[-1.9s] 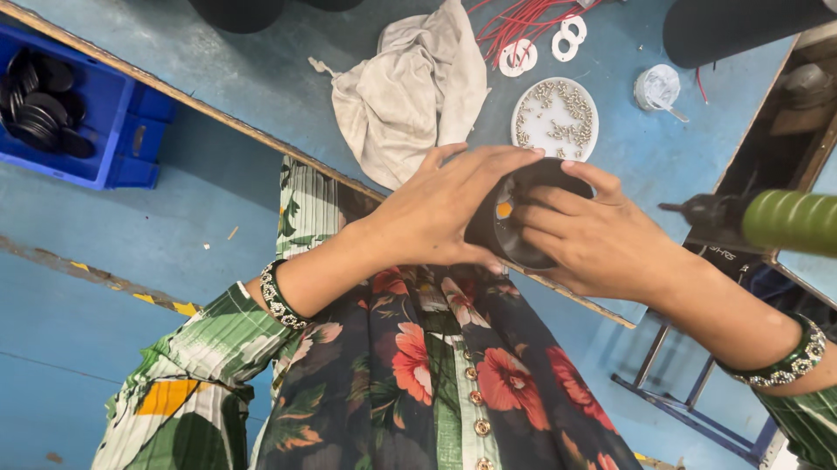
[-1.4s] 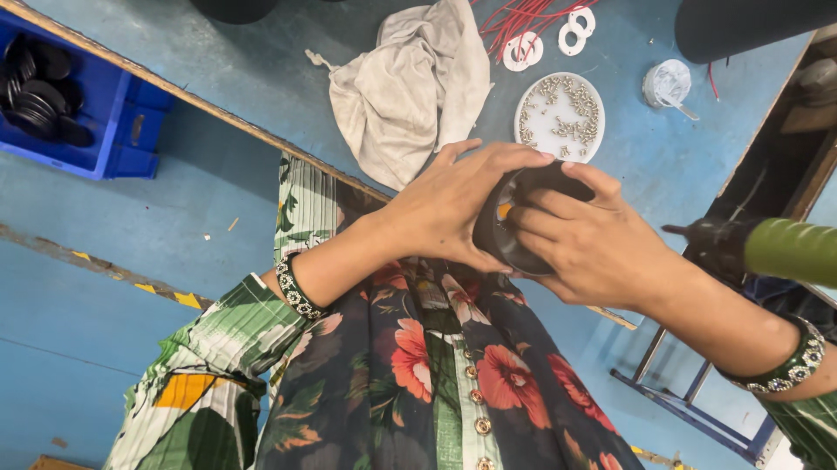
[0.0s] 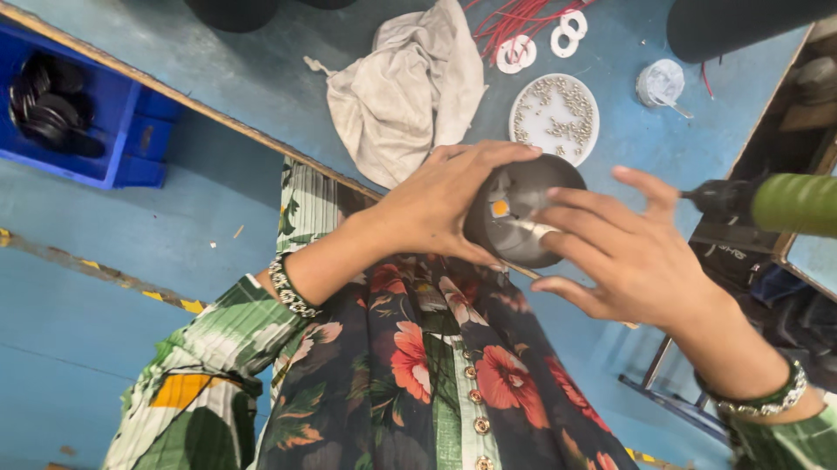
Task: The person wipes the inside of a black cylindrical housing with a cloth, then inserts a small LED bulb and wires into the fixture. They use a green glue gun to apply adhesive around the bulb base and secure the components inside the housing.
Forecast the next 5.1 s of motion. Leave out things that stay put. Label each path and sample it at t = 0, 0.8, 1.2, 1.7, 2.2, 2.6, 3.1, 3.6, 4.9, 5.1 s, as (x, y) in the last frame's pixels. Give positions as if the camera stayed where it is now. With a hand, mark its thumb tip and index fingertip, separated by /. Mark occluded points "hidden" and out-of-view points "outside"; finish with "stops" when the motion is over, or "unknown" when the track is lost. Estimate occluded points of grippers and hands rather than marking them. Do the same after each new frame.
black cylindrical housing: (526, 210) (546, 187) (552, 196) stops
green electric screwdriver: (774, 204) (774, 204) (774, 204) (774, 204) (774, 204) (774, 204) (774, 204) (774, 204) outside outside
left hand: (492, 277)/(531, 149) (483, 183)/(480, 183) (478, 173)/(481, 173) (479, 182)/(478, 177) (485, 188)/(489, 180) (480, 189)/(483, 185) (476, 191)/(482, 184) (479, 190)/(482, 184) (491, 285)/(492, 211) (488, 281)/(477, 212)
right hand: (535, 282)/(552, 244) (549, 281)/(583, 266) (548, 280)/(579, 263) (539, 280)/(569, 262) (537, 281)/(567, 261) (550, 272)/(579, 262) (550, 271)/(570, 270) (547, 272)/(568, 266) (835, 228)/(828, 197) outside

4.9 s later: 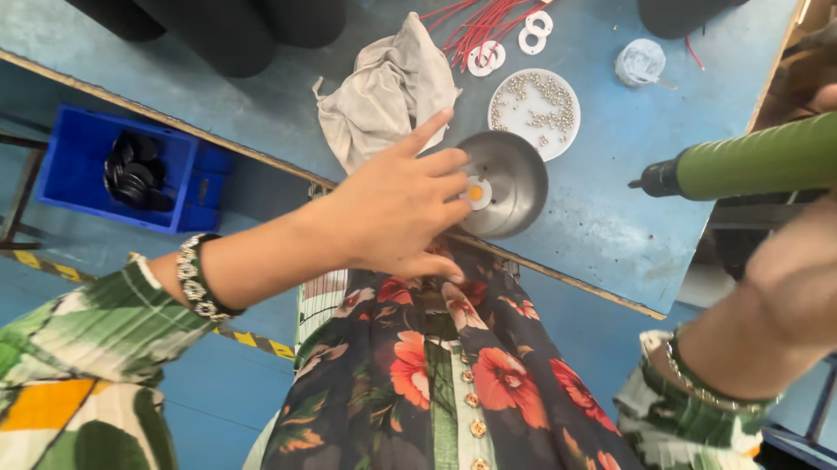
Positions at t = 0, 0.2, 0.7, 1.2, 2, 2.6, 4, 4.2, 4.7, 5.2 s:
green electric screwdriver: (745, 164) (722, 167) (597, 158) (593, 147) (590, 148) (575, 147) (560, 119) (566, 121) (648, 197) (678, 233)
left hand: (459, 280)/(453, 208) (464, 278)/(447, 212) (454, 244)/(448, 218) (461, 221)/(457, 216) (460, 223)/(458, 221) (461, 223)/(458, 219) (465, 214)/(468, 207) (461, 215)/(467, 209) (429, 244)/(448, 204) (420, 246)/(430, 215)
right hand: (803, 179)/(798, 148) (835, 197)/(799, 127) (754, 259)/(720, 118) (693, 214)/(713, 95) (719, 210)/(688, 105) (719, 211)/(685, 102) (671, 172)/(661, 33) (716, 186)/(679, 49) (832, 311)/(724, 182) outside/(773, 231)

